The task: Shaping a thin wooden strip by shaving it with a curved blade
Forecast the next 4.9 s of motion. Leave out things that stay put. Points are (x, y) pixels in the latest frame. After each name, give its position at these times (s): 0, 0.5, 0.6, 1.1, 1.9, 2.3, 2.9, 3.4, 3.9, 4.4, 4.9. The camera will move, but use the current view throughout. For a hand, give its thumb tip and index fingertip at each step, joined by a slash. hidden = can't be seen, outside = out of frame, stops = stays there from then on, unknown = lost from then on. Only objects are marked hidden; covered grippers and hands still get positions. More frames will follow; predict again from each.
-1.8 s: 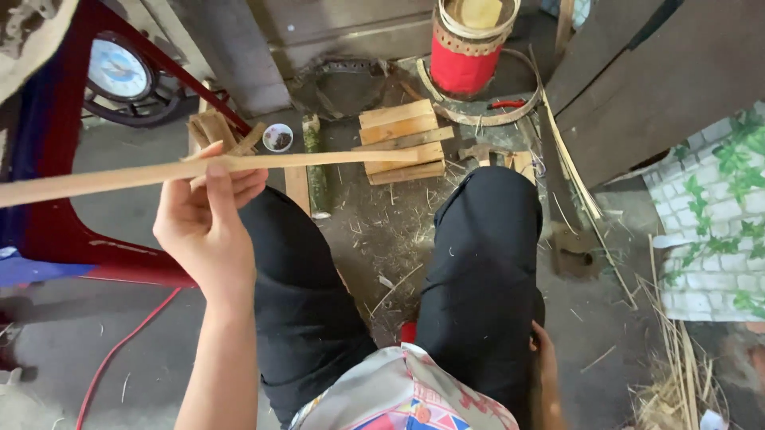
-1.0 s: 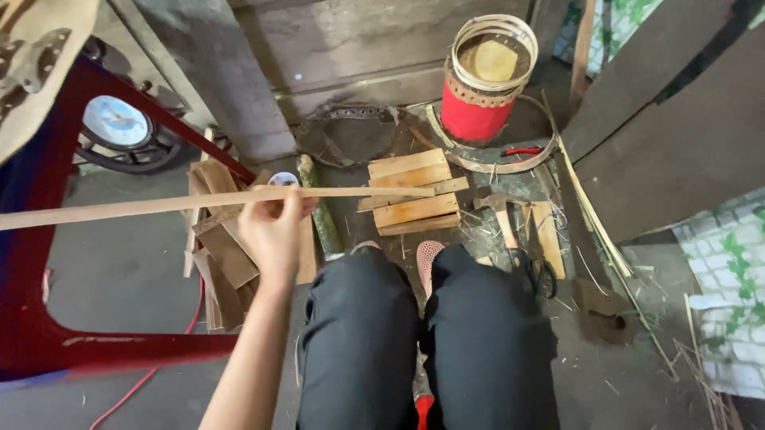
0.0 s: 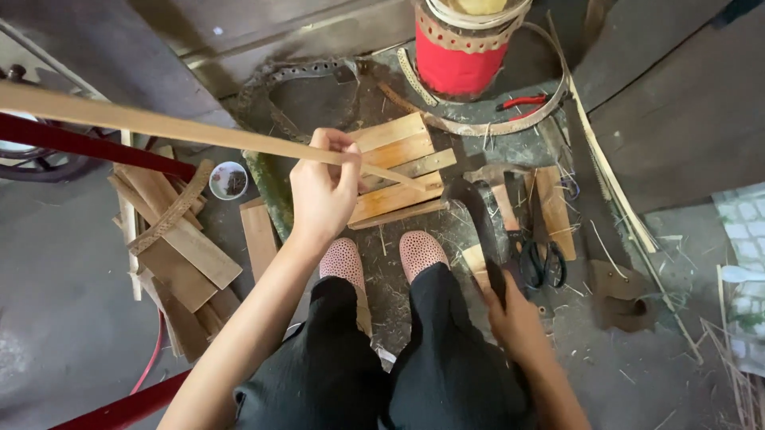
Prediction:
long thin wooden strip: (215, 136) (274, 93) (257, 92) (253, 121) (257, 75) (260, 97) (258, 93) (259, 109) (256, 109) (256, 104) (272, 127)
dark curved blade: (488, 247) (477, 238) (465, 223) (438, 192) (430, 187) (430, 182) (426, 183) (429, 184) (434, 179) (431, 175) (421, 189)
left hand: (353, 153)/(351, 148) (364, 140)/(381, 143) (360, 140)/(378, 142) (380, 129)/(379, 119) (375, 131)/(384, 95) (379, 135)/(361, 75) (385, 132)/(352, 69) (378, 136)/(342, 76) (381, 136)/(340, 80) (374, 128)/(333, 78) (368, 132)/(335, 82)
right hand: (490, 297)/(494, 275) (468, 274)/(478, 259) (462, 265)/(473, 248) (442, 238)/(454, 220) (447, 246)/(447, 215) (448, 242)/(450, 208) (443, 244)/(452, 222) (448, 244)/(451, 223) (452, 241)/(455, 217) (448, 240)/(458, 215) (445, 245)/(446, 222)

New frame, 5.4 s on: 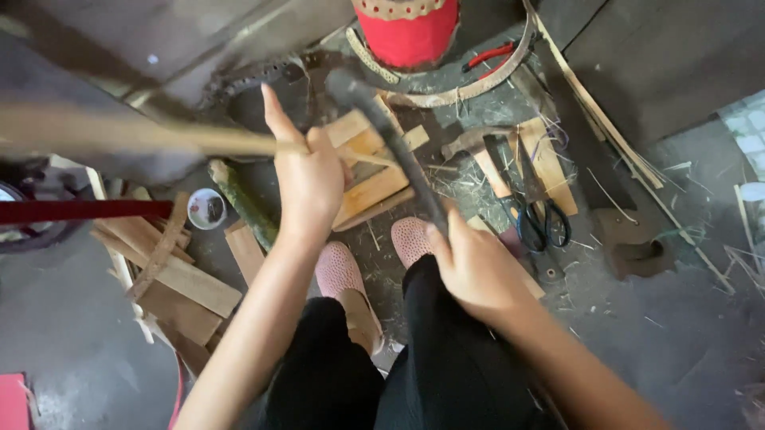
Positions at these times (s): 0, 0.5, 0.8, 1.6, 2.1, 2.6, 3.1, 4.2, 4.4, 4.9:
long thin wooden strip: (203, 139) (200, 101) (203, 96) (205, 107) (211, 111) (219, 122) (228, 115) (224, 151) stops
dark curved blade: (409, 167) (427, 160) (412, 171) (411, 167) (408, 168) (414, 166) (403, 185) (429, 181) (431, 175) (400, 188)
left hand: (311, 140)/(267, 95) (336, 129)/(283, 68) (335, 128)/(279, 68) (318, 126)/(258, 75) (323, 130)/(263, 78) (324, 136)/(267, 85) (334, 133)/(275, 80) (319, 141)/(271, 82) stops
right hand: (433, 233)/(445, 218) (442, 223)/(440, 209) (438, 228)/(441, 205) (434, 230)/(446, 197) (439, 233)/(448, 210) (441, 232)/(457, 198) (435, 231)/(445, 207) (454, 233)/(462, 212) (458, 237)/(466, 213) (441, 244)/(446, 220)

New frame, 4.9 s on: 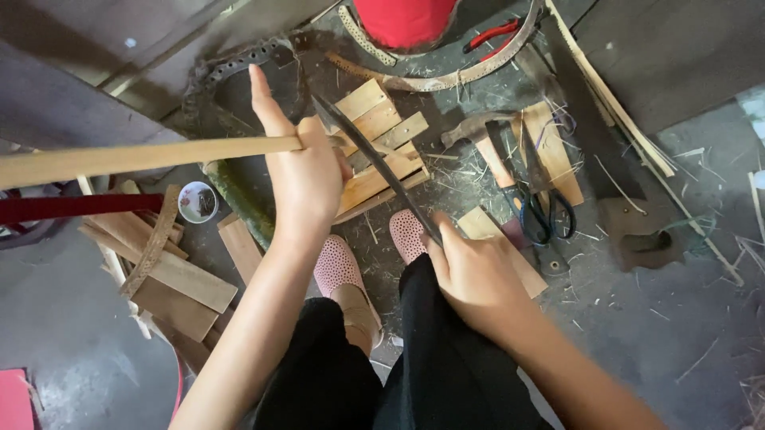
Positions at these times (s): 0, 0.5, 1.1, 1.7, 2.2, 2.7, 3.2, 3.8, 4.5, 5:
long thin wooden strip: (197, 152) (187, 149) (197, 160) (200, 129) (205, 146) (185, 152) (194, 148) (255, 218) (192, 283) (219, 274)
dark curved blade: (391, 180) (386, 172) (390, 163) (412, 173) (427, 171) (440, 168) (498, 169) (467, 219) hidden hidden
left hand: (305, 132)/(246, 72) (313, 127)/(254, 67) (298, 133)/(238, 66) (311, 132)/(250, 65) (316, 131)/(258, 68) (306, 132)/(252, 71) (288, 135)/(255, 79) (257, 195)/(262, 110) (251, 242)/(275, 154) (268, 229)/(288, 157)
right hand: (435, 241)/(441, 215) (429, 243)/(439, 214) (435, 225)/(441, 197) (445, 222)/(446, 209) (451, 234)/(456, 213) (456, 217)/(460, 203) (491, 220)/(497, 211) (468, 249)/(484, 234) (563, 149)/(572, 164) (481, 209)/(483, 158)

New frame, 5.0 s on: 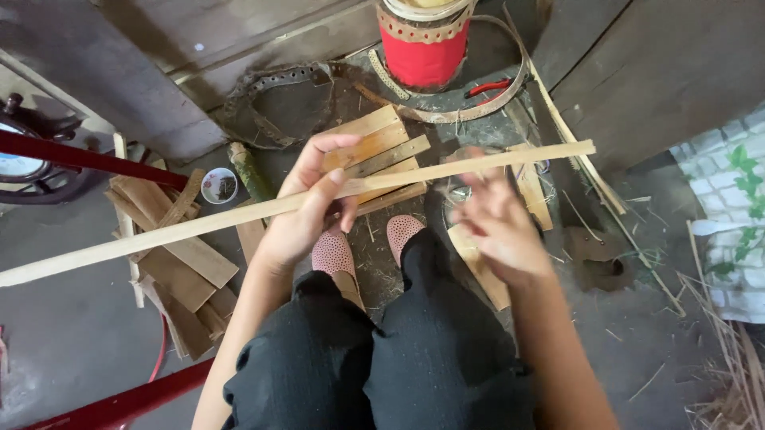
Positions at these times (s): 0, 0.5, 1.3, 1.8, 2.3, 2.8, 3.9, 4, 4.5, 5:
long thin wooden strip: (296, 202) (275, 212) (258, 142) (271, 137) (273, 143) (263, 156) (289, 106) (298, 106) (294, 105) (279, 105)
dark curved blade: hidden hidden hidden hidden hidden hidden (473, 262) (479, 256) (482, 246) (476, 240)
left hand: (335, 175)/(355, 135) (346, 174)/(365, 151) (286, 137)/(307, 140) (338, 158)/(284, 107) (332, 155)/(287, 132) (342, 165)/(356, 143) (357, 135)/(367, 116) (361, 136)/(372, 116) stops
right hand: (473, 201)/(477, 166) (613, 230)/(650, 214) (495, 207)/(530, 187) (503, 235)/(491, 231) (493, 230)/(485, 227) (469, 232)/(463, 230) (491, 321)/(502, 313) (490, 319)/(505, 314) (490, 311)/(500, 303) (482, 303)/(489, 295)

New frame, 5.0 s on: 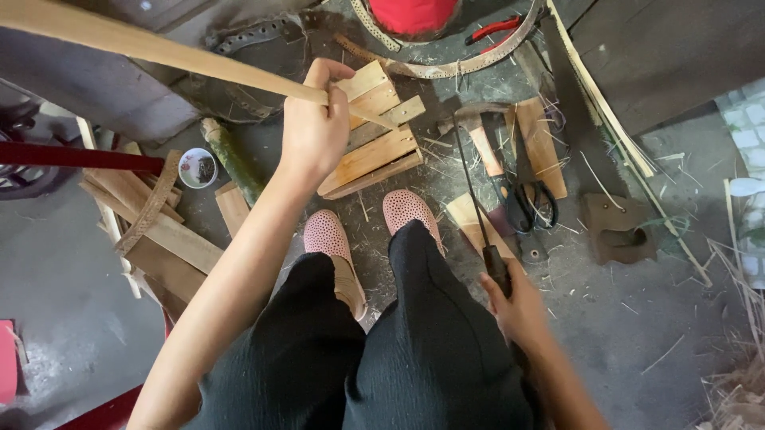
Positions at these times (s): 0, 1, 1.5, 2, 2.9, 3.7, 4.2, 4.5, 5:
long thin wooden strip: (213, 64) (224, 78) (225, 79) (228, 66) (225, 61) (215, 123) (213, 125) (212, 124) (215, 117)
dark curved blade: (477, 209) (483, 208) (483, 209) (483, 208) (468, 192) (423, 168) (419, 169) (409, 174) (408, 174)
left hand: (331, 94)/(348, 76) (335, 110)/(350, 85) (338, 107)/(357, 91) (342, 104)/(361, 91) (337, 100)/(362, 83) (327, 118)/(318, 52) (328, 117)/(296, 50) (329, 118)/(290, 51) (337, 120)/(296, 51)
right hand: (484, 279)/(491, 269) (490, 281)/(500, 271) (489, 281)/(498, 271) (489, 281)/(498, 272) (485, 267)/(488, 248) (454, 227)/(459, 233) (455, 235)/(455, 239) (456, 239)/(459, 231) (455, 245)/(457, 235)

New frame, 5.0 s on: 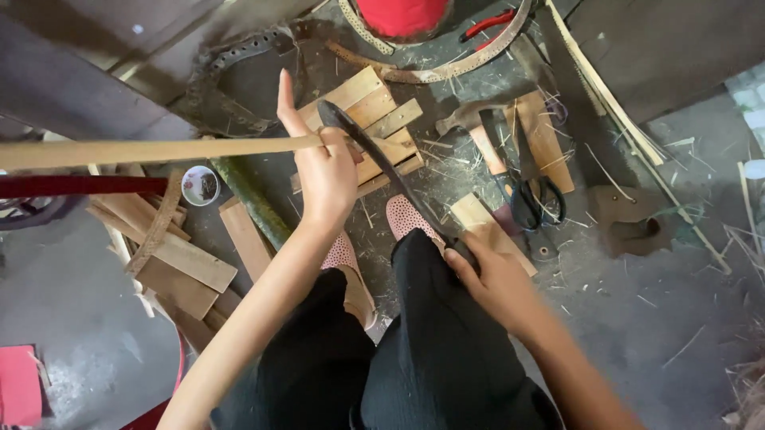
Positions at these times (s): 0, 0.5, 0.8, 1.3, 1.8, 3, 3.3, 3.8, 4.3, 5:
long thin wooden strip: (203, 148) (206, 163) (205, 159) (205, 150) (183, 152) (158, 156) (134, 168) (123, 191) (129, 177) (138, 177)
dark curved blade: (404, 189) (404, 188) (401, 182) (403, 195) (401, 180) (406, 190) (412, 184) (442, 174) (410, 183) (420, 179)
left hand: (327, 141)/(281, 76) (323, 142)/(277, 77) (323, 141)/(277, 79) (319, 134)/(290, 85) (274, 136)/(250, 60) (295, 123)/(259, 67) (296, 128)/(260, 75) (305, 132)/(266, 85) stops
right hand: (454, 261)/(456, 248) (455, 258)/(463, 243) (450, 259)/(462, 242) (447, 256)/(460, 250) (452, 255)/(458, 242) (460, 268)/(467, 243) (462, 270)/(470, 246) (470, 273)/(481, 247) (464, 267)/(473, 245) (464, 268)/(473, 246)

